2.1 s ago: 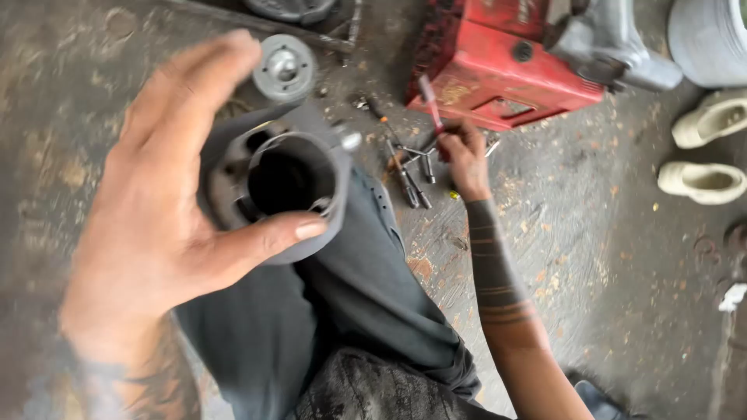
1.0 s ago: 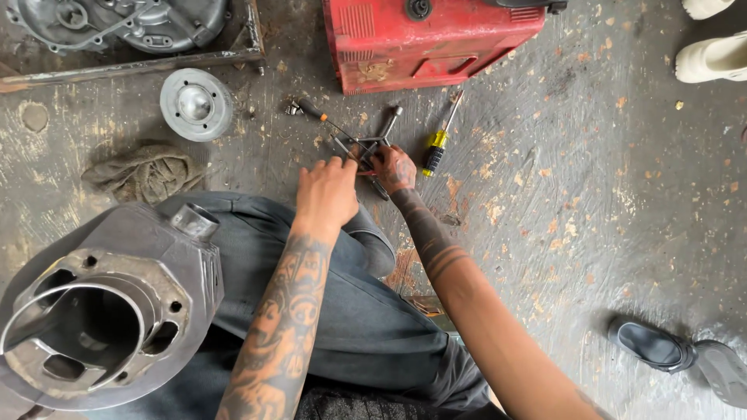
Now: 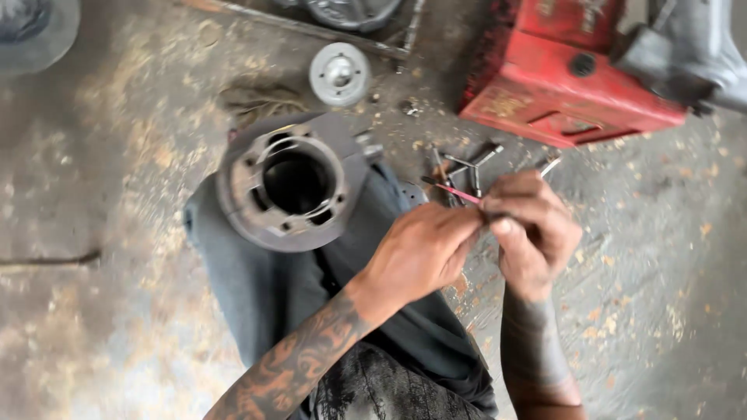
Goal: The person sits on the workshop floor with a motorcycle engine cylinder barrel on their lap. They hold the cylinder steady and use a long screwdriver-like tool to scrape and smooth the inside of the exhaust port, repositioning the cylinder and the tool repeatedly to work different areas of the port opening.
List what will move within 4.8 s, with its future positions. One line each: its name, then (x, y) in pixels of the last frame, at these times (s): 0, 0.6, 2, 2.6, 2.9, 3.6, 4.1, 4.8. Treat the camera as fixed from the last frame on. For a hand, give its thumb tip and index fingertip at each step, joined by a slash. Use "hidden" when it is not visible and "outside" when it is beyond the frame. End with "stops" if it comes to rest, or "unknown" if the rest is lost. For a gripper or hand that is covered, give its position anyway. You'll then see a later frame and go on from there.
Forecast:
finned metal engine cylinder barrel: (292, 182) (292, 182) (264, 185) (262, 194) (261, 203) (257, 205) stops
long screwdriver-like tool with black and orange handle: (396, 173) (404, 254) (519, 311) (513, 282) (512, 267) (511, 259) (510, 247) (501, 264)
left hand: (458, 226)/(490, 216) (171, 238)/(135, 170) (289, 250)/(202, 165) (284, 257)/(204, 171) (282, 262)/(203, 175) stops
right hand: (492, 225)/(484, 203) (301, 275)/(294, 254) (320, 276)/(276, 243) (323, 278)/(276, 248) (317, 286)/(269, 255) (317, 281)/(274, 253) (316, 278)/(269, 252) (319, 286)/(271, 254)

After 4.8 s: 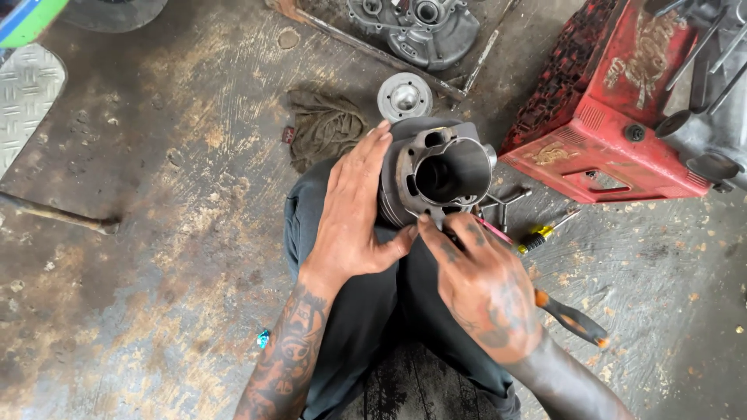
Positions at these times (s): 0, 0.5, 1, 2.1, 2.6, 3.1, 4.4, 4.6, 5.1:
finned metal engine cylinder barrel: (437, 171) (439, 167) (436, 172) (436, 195) (436, 195) (436, 195) (445, 176) (444, 174) (443, 169)
long screwdriver-like tool with black and orange handle: (546, 302) (543, 304) (544, 312) hidden hidden hidden (538, 315) (543, 326) (546, 325)
right hand: (444, 259)/(421, 216) (444, 263)/(423, 217) (443, 261)/(422, 217) (499, 260)/(501, 254) (569, 219)/(554, 215) (524, 229)/(527, 215) (447, 254)/(432, 218) (447, 252)/(431, 219) (454, 253)/(435, 218)

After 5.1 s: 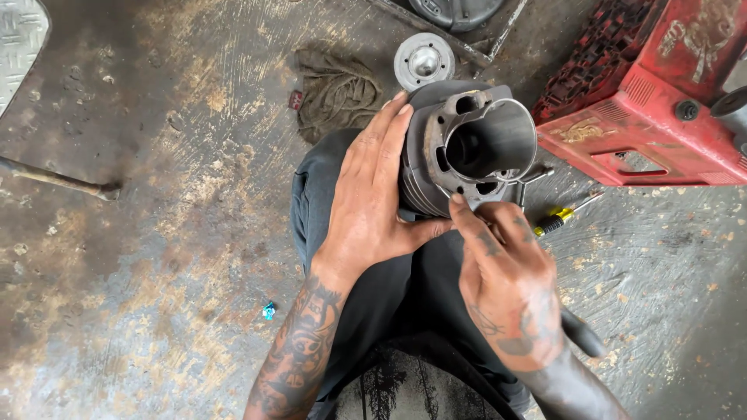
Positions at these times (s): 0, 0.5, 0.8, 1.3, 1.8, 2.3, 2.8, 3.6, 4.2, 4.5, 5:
long screwdriver-like tool with black and orange handle: (567, 320) (559, 316) (562, 304) (561, 297) (568, 306) (559, 326) (555, 323) (537, 317) (532, 321) (543, 340) (542, 329)
right hand: (471, 238)/(453, 201) (467, 234)/(450, 200) (468, 233)/(450, 197) (465, 230)/(449, 200) (473, 235)/(453, 205) (462, 233)/(453, 202) (460, 239)/(451, 204) (452, 232)/(443, 194) (450, 234)/(437, 194) (457, 235)/(443, 204) (456, 238)/(440, 204)

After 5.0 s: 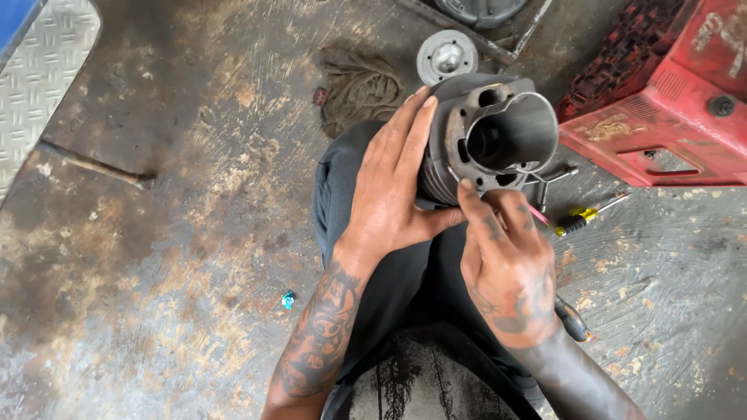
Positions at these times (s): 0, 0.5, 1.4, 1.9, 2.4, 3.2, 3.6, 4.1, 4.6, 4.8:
finned metal engine cylinder barrel: (486, 139) (486, 135) (486, 132) (486, 132) (485, 131) (487, 117) (482, 102) (477, 102) (484, 101) (485, 100)
long screwdriver-like tool with black and orange handle: (561, 308) (570, 308) (588, 307) (617, 286) (590, 328) (589, 291) (617, 263) (620, 247) (621, 247) (618, 253)
left hand: (478, 208)/(434, 101) (480, 212)/(432, 97) (492, 203)/(426, 92) (489, 206)/(423, 92) (490, 207)/(426, 92) (494, 189)/(436, 70) (500, 176)/(424, 59) (489, 171)/(424, 61) (495, 169)/(423, 59) (498, 168)/(426, 58)
right hand: (475, 219)/(461, 183) (489, 237)/(474, 190) (500, 231)/(475, 173) (507, 218)/(473, 169) (497, 228)/(478, 180) (506, 203)/(488, 158) (514, 183)/(491, 142) (512, 180)/(484, 132) stops

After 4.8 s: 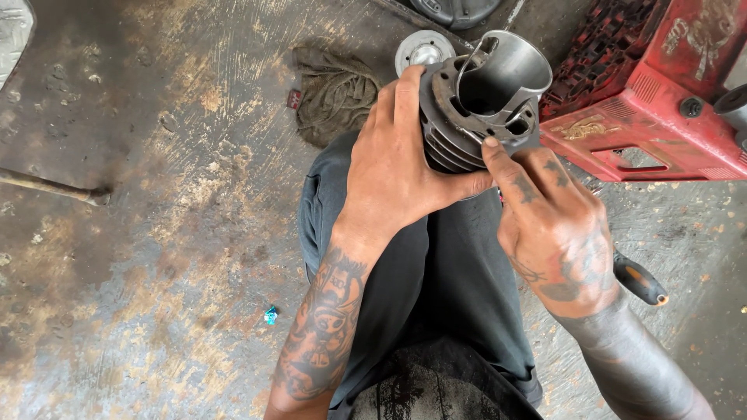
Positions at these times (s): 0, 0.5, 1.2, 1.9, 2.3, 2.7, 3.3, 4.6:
finned metal engine cylinder barrel: (481, 108) (479, 110) (491, 155) (478, 185) (477, 184) (484, 189) (481, 184) (471, 162)
long screwdriver-like tool with black and orange handle: (621, 267) (633, 263) (577, 269) hidden hidden hidden hidden (540, 255)
left hand: (494, 178)/(420, 64) (495, 175)/(421, 66) (467, 222)/(449, 106) (457, 246)/(457, 169) (456, 242)/(464, 181) (465, 245)/(469, 180) (456, 242)/(463, 171) (458, 225)/(460, 150)
right hand: (516, 190)/(488, 141) (519, 189)/(491, 142) (606, 193)/(592, 181) (534, 173)/(519, 156) (520, 182)/(525, 167) (517, 182)/(519, 172) (535, 181)/(535, 162) (547, 226)/(532, 196)

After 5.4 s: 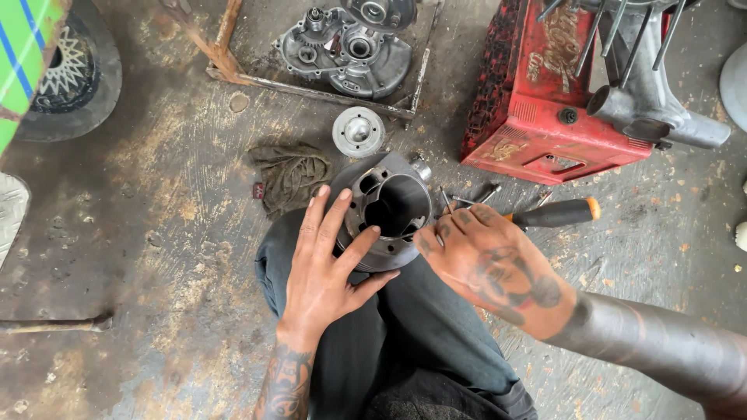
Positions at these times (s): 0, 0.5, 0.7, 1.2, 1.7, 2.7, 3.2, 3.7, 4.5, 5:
long screwdriver-like tool with black and orange handle: (516, 218) (528, 164) (528, 207) (543, 184) (545, 213) (510, 176) (489, 165) (479, 155) (507, 246) (505, 257)
right hand: (440, 249)/(442, 233) (461, 217)/(448, 215) (459, 243)/(438, 227) (458, 227)/(437, 215) (467, 241)/(437, 227) (472, 192)/(519, 143) (503, 159)/(504, 125) (482, 152)/(485, 103) (512, 264)/(547, 233) (511, 280)/(539, 250)

